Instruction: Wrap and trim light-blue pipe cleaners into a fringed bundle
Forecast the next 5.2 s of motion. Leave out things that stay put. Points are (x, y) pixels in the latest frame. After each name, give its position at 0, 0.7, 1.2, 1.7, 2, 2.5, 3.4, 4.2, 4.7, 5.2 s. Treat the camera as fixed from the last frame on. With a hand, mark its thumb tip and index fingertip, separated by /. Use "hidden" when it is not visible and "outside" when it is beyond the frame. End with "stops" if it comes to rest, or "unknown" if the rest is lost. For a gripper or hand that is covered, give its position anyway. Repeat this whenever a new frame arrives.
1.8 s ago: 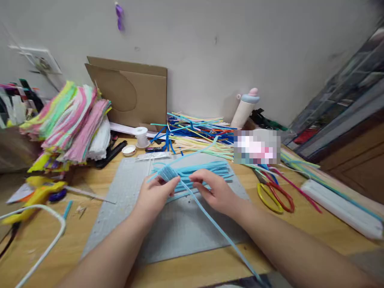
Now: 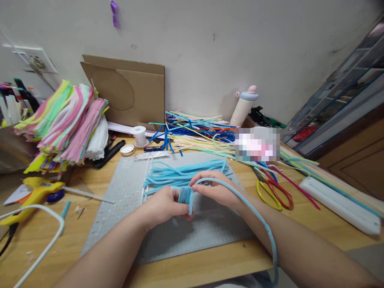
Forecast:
light-blue folded pipe cleaner bundle with long tail: (186, 196) (188, 184) (187, 185) (188, 185) (189, 189) (189, 201) (190, 207) (187, 200) (185, 194) (185, 194)
left hand: (191, 212)/(194, 214) (194, 193)/(195, 201) (195, 197)/(194, 202) (196, 198)/(193, 204) (196, 194)/(196, 197) (192, 190)/(187, 192) (194, 194)/(188, 196) (192, 187)/(181, 185) (192, 186)/(181, 194) (189, 184)/(181, 197)
right hand: (192, 187)/(190, 188) (196, 176)/(196, 179) (195, 176)/(196, 179) (196, 176)/(198, 180) (194, 179)/(196, 183) (191, 187)/(190, 189) (189, 195)/(190, 196) (189, 187)/(191, 189) (193, 180)/(194, 181) (196, 181)/(196, 184)

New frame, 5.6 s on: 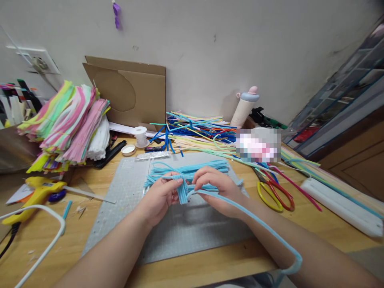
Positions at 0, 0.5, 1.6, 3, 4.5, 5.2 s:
right hand: (200, 193)/(197, 194) (187, 190)/(186, 191) (185, 192)/(184, 191) unknown

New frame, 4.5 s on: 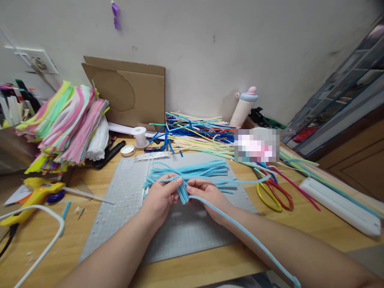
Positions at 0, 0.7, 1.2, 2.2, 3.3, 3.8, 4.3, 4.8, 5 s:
left hand: (184, 179)/(179, 181) (190, 184)/(189, 187) (189, 183)/(188, 187) (190, 185)/(190, 189) (190, 185)/(189, 187) (186, 180)/(186, 183) (186, 180)/(184, 180) (187, 185)/(187, 191) (187, 185)/(186, 191)
right hand: (186, 187)/(184, 190) (187, 187)/(188, 190) (188, 188)/(190, 191) (190, 190)/(189, 192) (187, 192)/(189, 193) (190, 184)/(186, 182) (183, 198)/(180, 195) (185, 205)/(187, 201) (184, 200)/(186, 202)

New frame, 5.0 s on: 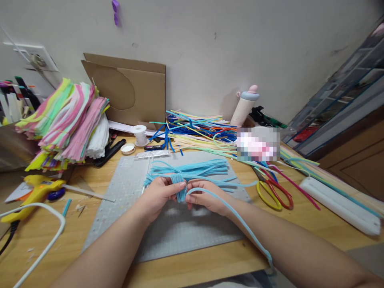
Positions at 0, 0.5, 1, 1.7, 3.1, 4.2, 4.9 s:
light-blue folded pipe cleaner bundle with long tail: (179, 188) (181, 188) (177, 185) (179, 181) (186, 193) (189, 181) (191, 177)
left hand: (187, 183)/(186, 189) (190, 184)/(185, 190) (186, 181)/(183, 185) (188, 181)/(187, 183) (195, 200)/(199, 199) (193, 192)/(194, 193) (194, 187)/(189, 194)
right hand: (184, 198)/(186, 200) (183, 197)/(183, 201) (184, 196)/(189, 195) (198, 178)/(198, 178) (193, 188)/(194, 187) (196, 174)/(200, 177) (198, 171)/(200, 175)

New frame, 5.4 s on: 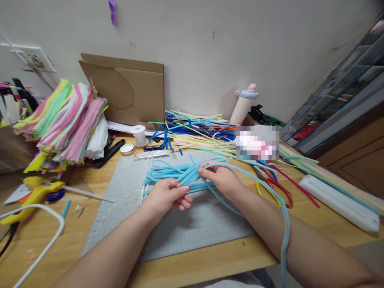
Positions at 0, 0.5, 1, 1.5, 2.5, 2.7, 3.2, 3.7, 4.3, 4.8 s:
light-blue folded pipe cleaner bundle with long tail: (190, 176) (190, 176) (189, 175) (189, 184) (183, 192) (181, 191) (184, 192) stops
left hand: (194, 187)/(186, 193) (190, 181)/(186, 189) (192, 181)/(185, 191) (191, 184)/(186, 183) (193, 188)/(188, 192) (193, 186)/(190, 189) (195, 187)/(195, 187) (196, 189)/(194, 187) (195, 189)/(193, 190) (196, 190)/(192, 190)
right hand: (198, 170)/(200, 172) (198, 170)/(200, 170) (198, 170)/(199, 172) (195, 177)/(196, 181) (192, 183)/(193, 185) (191, 186)/(190, 185) (193, 185)/(193, 187) stops

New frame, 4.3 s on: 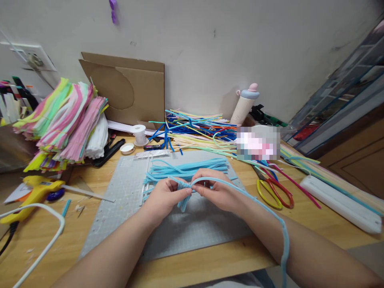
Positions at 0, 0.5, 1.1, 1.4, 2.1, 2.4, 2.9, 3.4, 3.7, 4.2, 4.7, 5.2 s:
light-blue folded pipe cleaner bundle with long tail: (184, 194) (185, 192) (184, 192) (184, 192) (180, 188) (165, 180) (162, 179) (178, 189) (184, 189) (184, 189) (185, 190) (181, 189)
left hand: (196, 189)/(193, 190) (196, 190)/(192, 190) (195, 190)/(191, 190) (194, 190)/(192, 190) (189, 183)/(187, 183) (174, 172)/(169, 176) (165, 168)/(162, 170) (186, 179)/(187, 179) (192, 183)/(191, 181) (191, 183)/(186, 181) (192, 183)/(186, 182) (189, 180)/(188, 180)
right hand: (193, 186)/(193, 189) (192, 187)/(193, 189) (192, 184)/(193, 188) (192, 186)/(193, 189) (194, 185)/(193, 181) (239, 146)/(221, 145) (228, 177)/(224, 179) (190, 186)/(181, 174) (192, 185)/(186, 181) (192, 185)/(190, 185) (191, 186)/(190, 186) (190, 185)/(190, 183)

